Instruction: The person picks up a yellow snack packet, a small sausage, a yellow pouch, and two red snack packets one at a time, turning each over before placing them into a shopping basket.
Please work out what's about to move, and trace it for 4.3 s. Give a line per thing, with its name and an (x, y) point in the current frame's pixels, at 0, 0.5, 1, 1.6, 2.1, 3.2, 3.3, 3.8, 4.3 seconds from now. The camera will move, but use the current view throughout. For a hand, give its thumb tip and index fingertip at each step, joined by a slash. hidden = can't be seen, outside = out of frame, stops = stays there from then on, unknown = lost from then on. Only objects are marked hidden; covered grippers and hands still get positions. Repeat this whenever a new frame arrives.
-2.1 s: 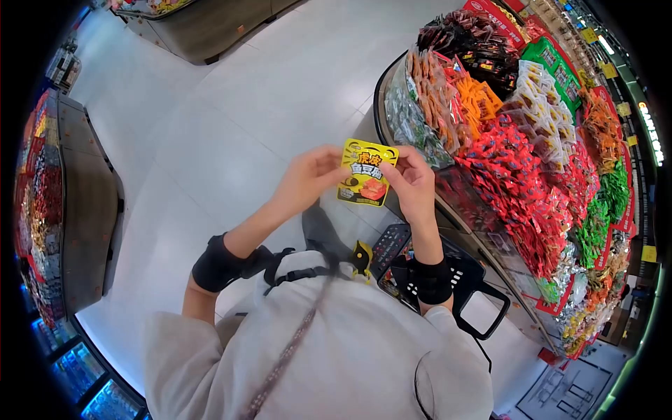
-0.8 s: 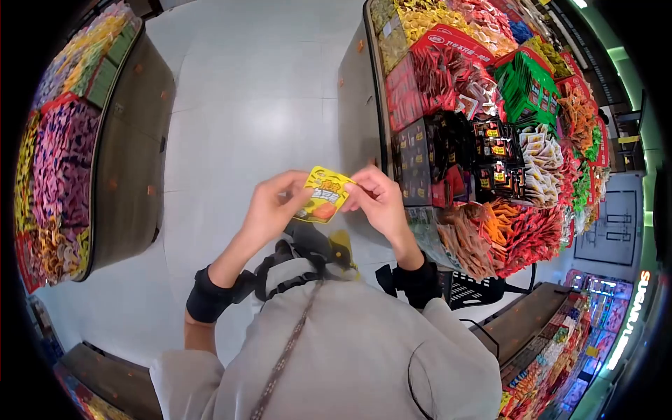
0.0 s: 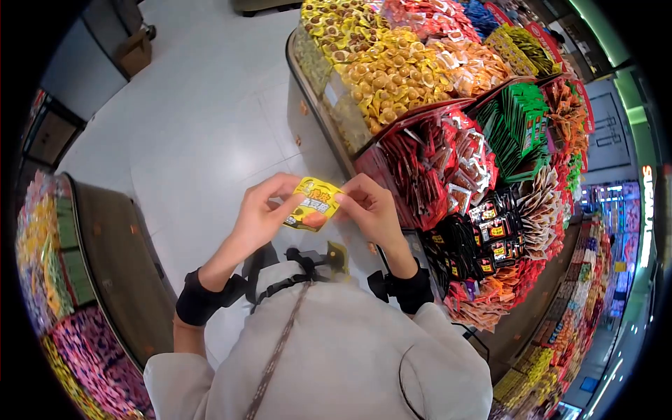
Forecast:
yellow snack packet: (313, 204) (262, 35) outside outside outside outside outside outside outside
left hand: (299, 196)/(302, 184) (260, 48)/(267, 44) (274, 2)/(277, 3) outside outside outside outside outside outside
right hand: (340, 197)/(343, 197) (285, 51)/(290, 53) (299, 2)/(301, 3) outside outside outside outside outside outside

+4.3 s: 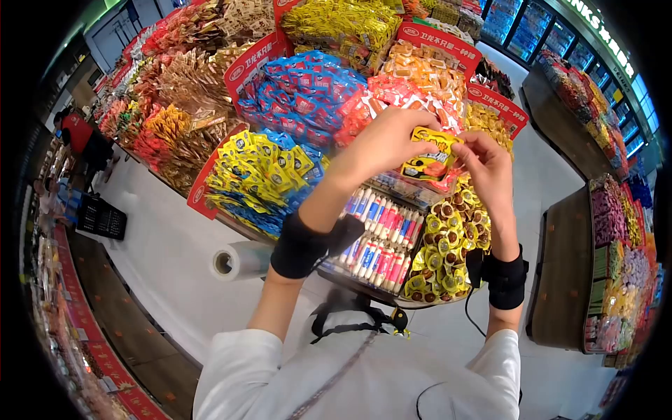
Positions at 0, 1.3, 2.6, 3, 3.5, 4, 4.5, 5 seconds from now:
yellow snack packet: (432, 154) (372, 16) outside outside hidden hidden hidden hidden
left hand: (435, 147)/(434, 131) (370, 5)/outside (370, 17)/(379, 16) (358, 20)/(374, 18) (402, 28)/(412, 18) (554, 186)/(568, 180) (574, 259)/(583, 250) (597, 215)/(601, 208)
right hand: (456, 146)/(455, 142) (442, 169)/(438, 158) (440, 181)/(438, 171) (445, 191)/(443, 182) (479, 240)/(479, 233) (546, 304)/(546, 296) (570, 310)/(567, 306) (590, 260)/(588, 256)

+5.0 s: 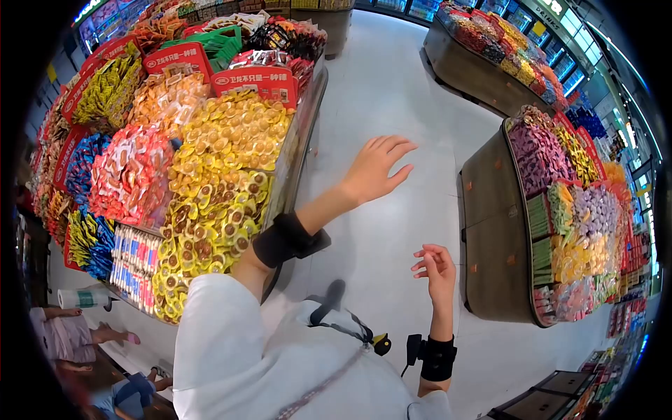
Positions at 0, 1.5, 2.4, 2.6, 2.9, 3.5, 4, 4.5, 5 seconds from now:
left hand: (409, 168)/(414, 148) (373, 51)/(368, 45) (354, 18)/(348, 16) (349, 15)/(343, 13) (333, 14)/(328, 13) (297, 8)/(291, 8) (283, 11)/(278, 13) (274, 14)/(270, 15) (259, 22)/(255, 25)
right hand: (428, 253)/(425, 247) (423, 50)/(416, 56) (381, 13)/(377, 16) (374, 11)/(370, 14) (353, 6)/(351, 11) outside/(311, 3) (286, 1)/(286, 6) (270, 11)/(272, 15) (253, 22)/(254, 25)

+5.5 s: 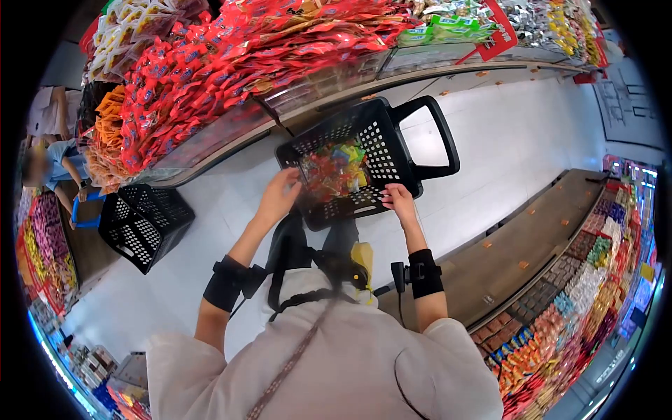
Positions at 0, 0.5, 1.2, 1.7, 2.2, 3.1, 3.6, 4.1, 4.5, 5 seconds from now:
black wheeled shopping basket: (346, 164) (346, 164) (347, 163) (358, 160) (381, 149) stops
left hand: (298, 185)/(296, 171) (310, 194)/(305, 183) (303, 191)/(299, 180) (322, 186)/(318, 175) (347, 184)/(343, 174) (338, 163)/(338, 155) (335, 152)/(337, 146) (347, 144)/(348, 137) stops
right hand: (391, 186)/(386, 187) (381, 178)/(376, 178) (439, 137)/(450, 125) (453, 132)/(459, 124) (478, 124)/(483, 117) (375, 170)/(374, 171) (369, 150)/(372, 151) (358, 151)/(360, 149) stops

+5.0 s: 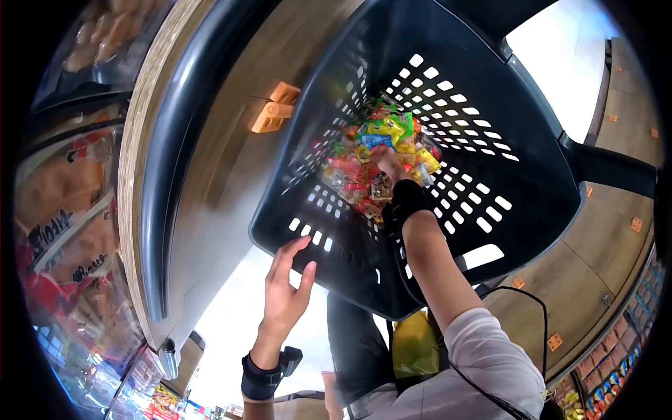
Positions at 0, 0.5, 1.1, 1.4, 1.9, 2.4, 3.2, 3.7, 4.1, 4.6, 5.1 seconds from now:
small sausage in red and white wrapper: hidden hidden hidden hidden (366, 154) (392, 168) (521, 362) hidden hidden hidden hidden
left hand: (311, 263)/(306, 240) (316, 260)/(311, 238) (313, 258)/(309, 236) (314, 259)/(311, 236) (322, 274)/(318, 250) (358, 304)/(347, 273) (467, 400)/(489, 368) unknown
right hand: (370, 153)/(371, 155) (377, 160)/(378, 158) (354, 162)/(352, 154) (349, 170)/(347, 167) (361, 155)/(362, 152) (396, 158)/(389, 145) (568, 336)/(526, 321) unknown

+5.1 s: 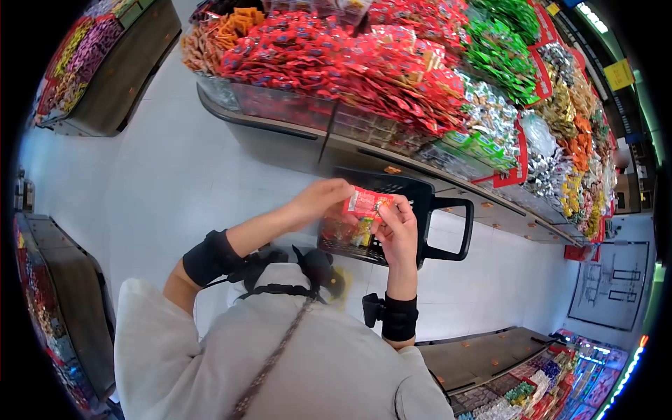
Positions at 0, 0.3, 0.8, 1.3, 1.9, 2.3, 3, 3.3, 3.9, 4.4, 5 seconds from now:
small sausage in red and white wrapper: (370, 204) (269, 174) (175, 143) (162, 102) (170, 53) (151, 43) (127, 25) (148, 6) outside outside outside
left hand: (351, 188)/(356, 199) (247, 163)/(260, 171) (164, 152)/(170, 141) (156, 120)/(149, 102) (165, 65)/(164, 54) (148, 51)/(151, 46) (124, 28)/(128, 25) (144, 8)/(148, 5) outside outside outside
right hand: (383, 207)/(385, 201) (282, 173)/(285, 166) (183, 145)/(187, 131) (172, 95)/(174, 93) (177, 48)/(179, 46) (153, 38)/(157, 37) (129, 21)/(133, 20) (150, 3)/(153, 3) outside outside outside

